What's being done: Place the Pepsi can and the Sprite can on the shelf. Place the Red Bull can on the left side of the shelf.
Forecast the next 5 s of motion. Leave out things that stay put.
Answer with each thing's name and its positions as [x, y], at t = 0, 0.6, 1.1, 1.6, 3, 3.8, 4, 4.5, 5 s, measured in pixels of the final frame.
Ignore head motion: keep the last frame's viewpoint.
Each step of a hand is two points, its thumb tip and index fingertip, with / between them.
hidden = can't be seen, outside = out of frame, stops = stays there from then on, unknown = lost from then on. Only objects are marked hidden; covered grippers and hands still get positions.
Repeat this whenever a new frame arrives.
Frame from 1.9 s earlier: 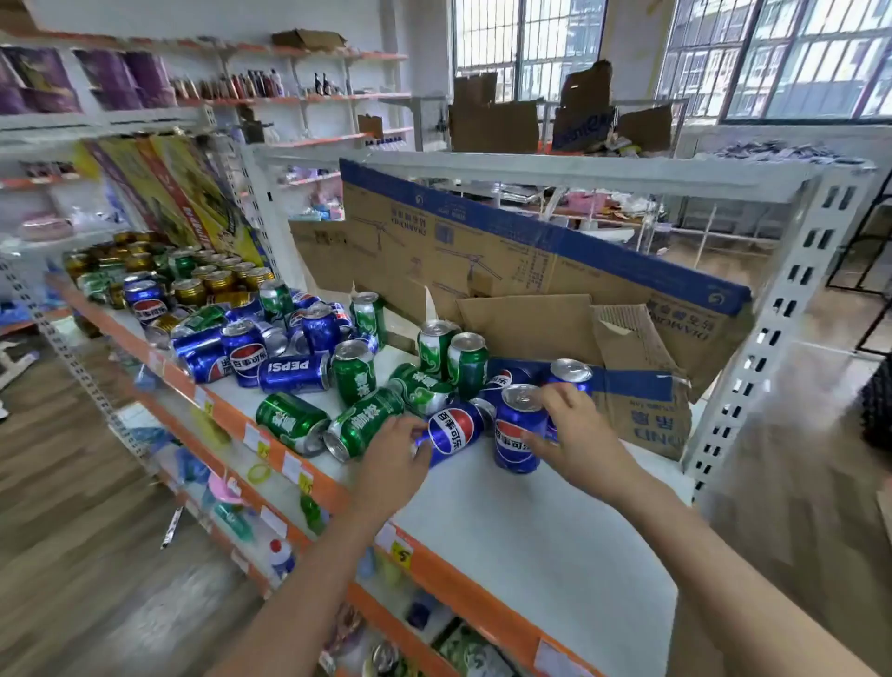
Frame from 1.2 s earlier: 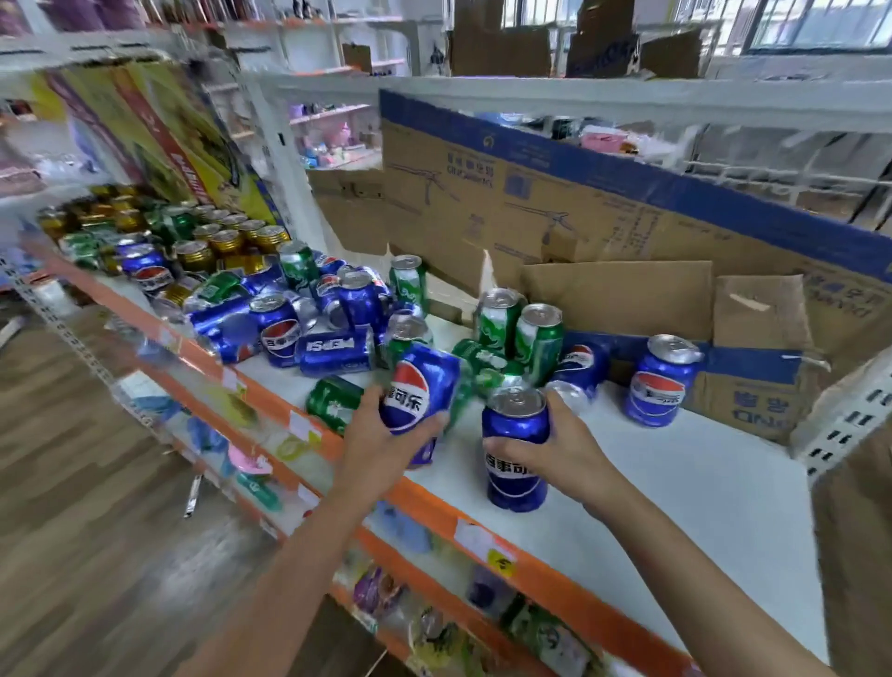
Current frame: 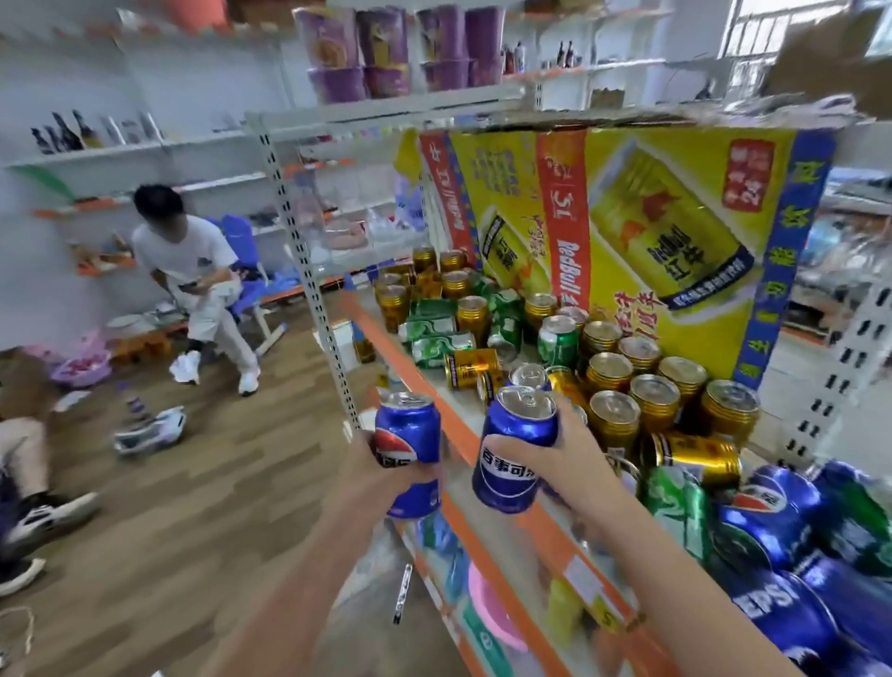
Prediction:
blue Pepsi can: [408, 449] [459, 330] [533, 341] [530, 334] [567, 388] stops
blue Pepsi can: [514, 449] [553, 359] [576, 382] [560, 382] [549, 375] stops
gold Red Bull can: hidden hidden [380, 256] [380, 256] [394, 261] [405, 266] [402, 263] [390, 258] [391, 258]
left hand: [441, 478]/[405, 442] [447, 318]/[434, 301] [493, 331]/[486, 302] [492, 321]/[491, 297] [411, 272]/[414, 264] [410, 282]/[410, 258] [410, 280]/[411, 265] [400, 277]/[403, 260] [399, 276]/[407, 264]
right hand: [487, 446]/[510, 400] [475, 311]/[518, 297] [502, 338]/[545, 313] [488, 309]/[528, 290] [434, 277]/[449, 268] [427, 285]/[430, 266] [422, 287]/[429, 266] [407, 274]/[429, 257] [408, 274]/[435, 255]

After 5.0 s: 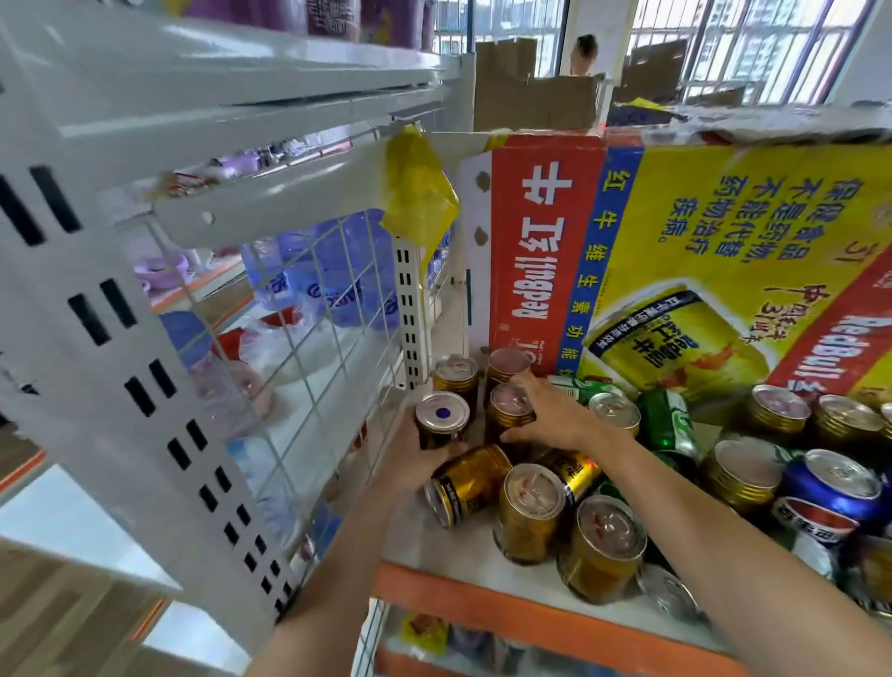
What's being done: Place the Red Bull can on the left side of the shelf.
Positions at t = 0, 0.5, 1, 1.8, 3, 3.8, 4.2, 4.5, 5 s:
gold Red Bull can: [440, 422] [451, 433] [443, 415] [451, 413] [451, 405] stops
gold Red Bull can: [467, 483] [467, 483] [467, 483] [467, 483] [434, 468] stops
gold Red Bull can: [530, 512] [530, 512] [530, 512] [530, 512] [491, 474] [493, 443] stops
gold Red Bull can: [602, 549] [602, 549] [602, 549] [602, 549] [602, 549] [612, 542] [523, 516] [502, 508] [519, 517]
gold Red Bull can: [571, 472] [571, 472] [571, 472] [571, 472] [571, 472] [574, 462] [551, 476] [546, 468] [552, 457]
left hand: [471, 450]/[432, 408] [461, 466]/[428, 415] [467, 415]/[423, 378] [463, 414]/[433, 376] [462, 487]/[415, 440] [645, 587]/[619, 487] [553, 550]/[517, 482] [522, 528]/[490, 446] [564, 471]/[529, 430]
right hand: [496, 439]/[506, 377] [502, 440]/[510, 380] [498, 439]/[508, 382] [494, 427]/[510, 372] [470, 491]/[481, 421] [622, 474]/[605, 456] [552, 493]/[528, 446] [547, 499]/[526, 426] [540, 480]/[524, 415]

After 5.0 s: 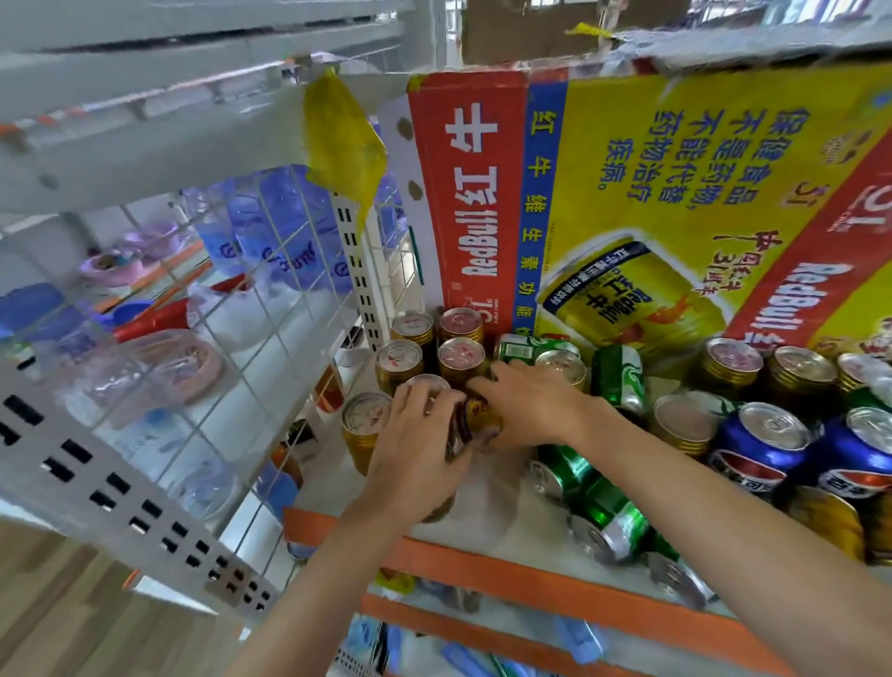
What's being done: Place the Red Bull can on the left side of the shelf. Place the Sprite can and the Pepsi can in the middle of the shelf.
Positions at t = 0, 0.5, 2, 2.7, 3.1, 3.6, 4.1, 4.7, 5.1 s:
gold Red Bull can: [481, 416] [509, 407] stops
green Sprite can: [531, 350] [531, 350] [528, 331] stops
green Sprite can: [619, 380] hidden [619, 382] [607, 366] [635, 377] [643, 376] stops
green Sprite can: [562, 470] [562, 470] [562, 470] [562, 470] [599, 447] [593, 442] [533, 456] [513, 447] [513, 447]
green Sprite can: [610, 516] [610, 516] [610, 516] [610, 516] [610, 516] [627, 519] [597, 473] [623, 476] [615, 480]
green Sprite can: [706, 547] [706, 547] [706, 547] [706, 547] [706, 547] [706, 547] [706, 547] [696, 565] [721, 520]
left hand: [489, 430]/[463, 390] [492, 383]/[490, 356] [545, 337]/[544, 315] [543, 424]/[536, 355] [615, 447]/[603, 399] [599, 483]/[582, 397] [558, 465]/[535, 390] [630, 476]/[644, 440] [662, 464]/[658, 420]
right hand: [477, 438]/[467, 375] [552, 359]/[556, 327] [622, 355]/[612, 357] [600, 372]/[640, 335] [619, 380]/[637, 327] [626, 527]/[594, 465] [593, 515]/[589, 432] [747, 578]/[660, 505] [697, 532]/[728, 468]

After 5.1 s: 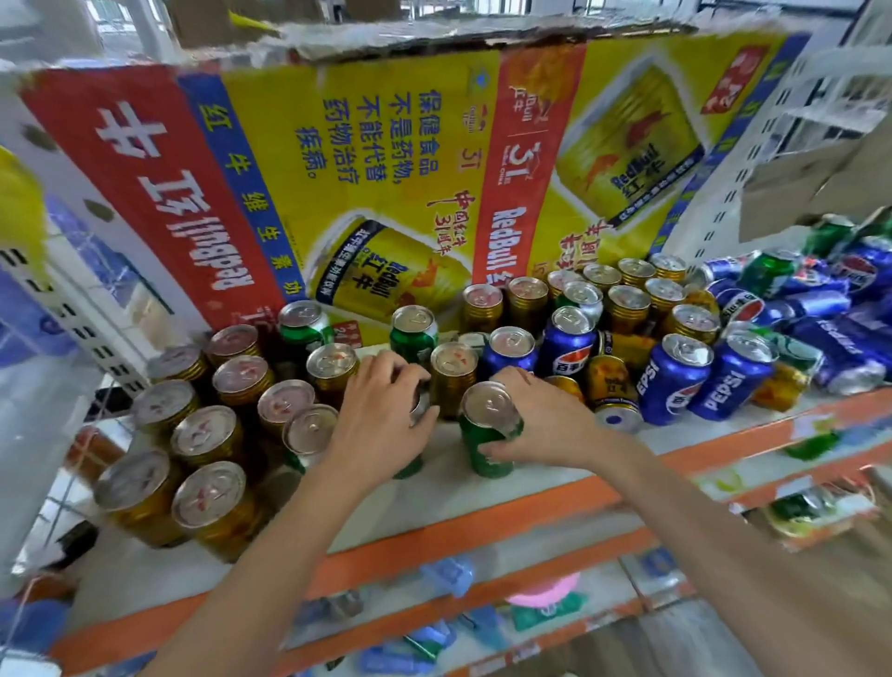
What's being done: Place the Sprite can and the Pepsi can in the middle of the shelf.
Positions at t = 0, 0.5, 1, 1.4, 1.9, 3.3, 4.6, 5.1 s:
blue Pepsi can: [507, 356] [524, 360] [499, 369] [475, 366] stops
green Sprite can: [413, 335] [413, 335] [413, 335] [401, 331] [379, 328] stops
green Sprite can: [491, 429] [516, 417] stops
green Sprite can: hidden hidden hidden [510, 343] [483, 329] [495, 335] stops
gold Red Bull can: [564, 391] [564, 391] [564, 391] [564, 391] [564, 391] [584, 405] [519, 398] [519, 398]
gold Red Bull can: [612, 392] [612, 392] [612, 392] [612, 392] [612, 392] [612, 392] [604, 368] [607, 396]
left hand: [437, 404]/[426, 369] [455, 380]/[470, 330] [443, 374]/[404, 330] [428, 335]/[399, 312] [467, 314]/[448, 296] [554, 395]/[534, 353] [645, 396]/[585, 323] [635, 404]/[597, 353]
right hand: [476, 446]/[486, 387] [536, 385]/[522, 345] [489, 373]/[474, 326] [500, 317]/[501, 315] [500, 344]/[490, 309] [563, 419]/[541, 380] [608, 339]/[596, 325] [680, 391]/[645, 334]

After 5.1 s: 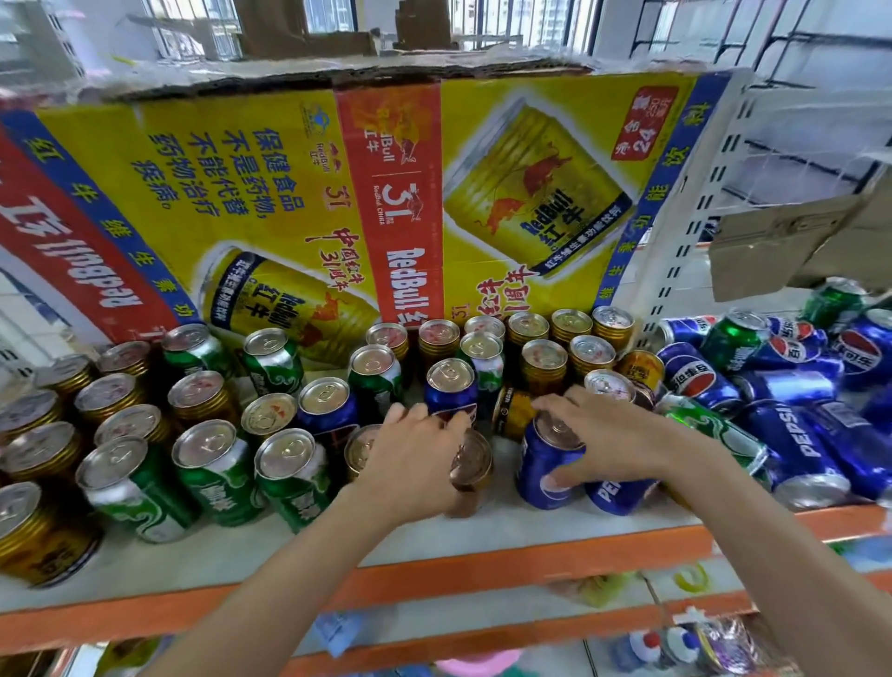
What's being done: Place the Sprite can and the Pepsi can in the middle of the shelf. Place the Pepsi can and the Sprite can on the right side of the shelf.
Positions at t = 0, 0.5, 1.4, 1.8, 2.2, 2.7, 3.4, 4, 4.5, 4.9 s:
gold Red Bull can: [468, 468] [440, 454] [434, 453] stops
blue Pepsi can: [549, 459] [501, 459] stops
blue Pepsi can: [620, 489] [620, 489] [620, 489] [620, 489] [652, 467] [586, 460] [573, 444] stops
gold Red Bull can: [516, 413] [527, 414] [543, 415] [567, 370] [549, 401] [523, 402] stops
gold Red Bull can: [698, 474] [698, 474] [698, 474] [698, 474] [698, 474] [698, 474] [697, 473] [716, 477] [729, 461] [806, 416]
green Sprite can: [714, 431] [714, 431] [714, 431] [714, 431] [714, 431] [714, 431] [714, 431] [714, 426] [725, 431] [784, 445]
left hand: [487, 483]/[464, 417] [469, 469]/[427, 400] [512, 458]/[508, 410] [582, 414]/[548, 335] [576, 420]/[553, 357] [560, 389]/[542, 349] [673, 462]/[686, 429] [683, 491]/[688, 435] [725, 477]/[693, 417] [797, 446]/[706, 406]
right hand: [539, 477]/[527, 401] [471, 462]/[473, 398] [547, 437]/[534, 370] [582, 350]/[580, 345] [631, 446]/[617, 388] [577, 471]/[572, 396] [689, 500]/[686, 436] [750, 449]/[723, 409] [749, 461]/[726, 409] [769, 451]/[726, 407]

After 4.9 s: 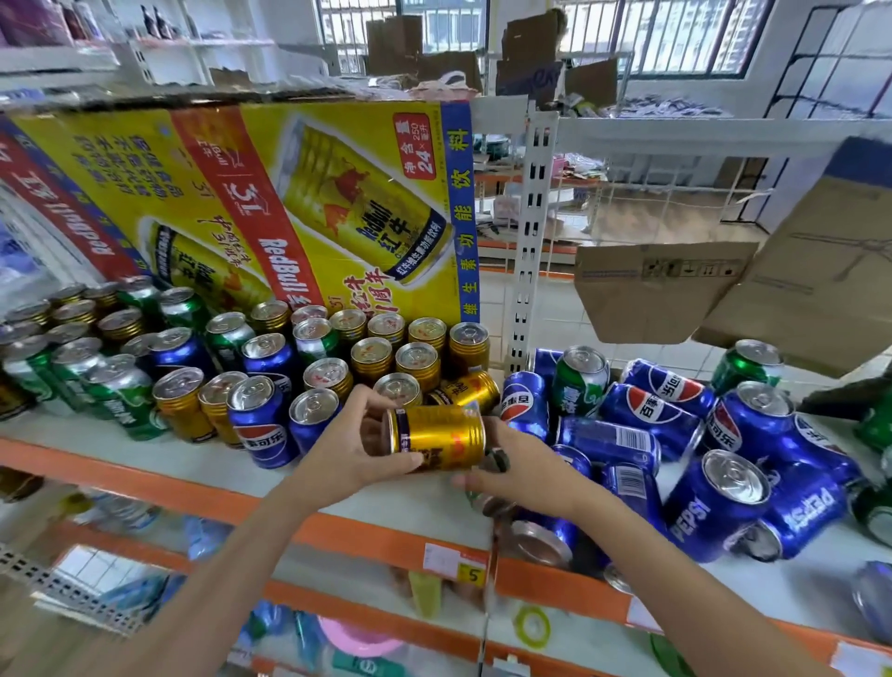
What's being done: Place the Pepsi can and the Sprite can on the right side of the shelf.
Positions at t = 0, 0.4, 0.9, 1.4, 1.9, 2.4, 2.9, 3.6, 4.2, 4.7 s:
gold Red Bull can: [435, 437] [424, 458] [425, 466] stops
gold Red Bull can: [464, 392] [464, 392] [478, 390] [478, 384] [478, 375] [483, 369] [483, 369] [483, 369] hidden hidden
green Sprite can: [491, 479] [485, 470] [480, 461] [469, 441] [486, 464] [477, 447] [477, 433] [508, 421] stops
blue Pepsi can: [548, 523] [548, 523] [548, 523] [548, 523] [548, 523] [548, 523] [535, 511] [568, 466] stops
blue Pepsi can: [523, 406] [523, 406] [523, 406] [523, 406] [523, 406] [523, 406] [523, 406] [530, 391] [537, 383] [535, 380]
left hand: [423, 464]/[401, 413] [439, 503]/[424, 426] [482, 389]/[472, 363] [485, 391]/[473, 340] [458, 378]/[465, 355] [502, 427]/[509, 396] [495, 429]/[487, 362] [525, 424]/[548, 375] [561, 369]/[540, 345] [558, 361]/[541, 332]
right hand: [452, 474]/[456, 427] [411, 481]/[422, 422] [482, 472]/[487, 429] [463, 454]/[494, 420] [448, 403]/[484, 399] [560, 468]/[534, 448] [510, 453]/[556, 427] [576, 461]/[589, 408] [634, 384]/[633, 369] [607, 381]/[598, 361]

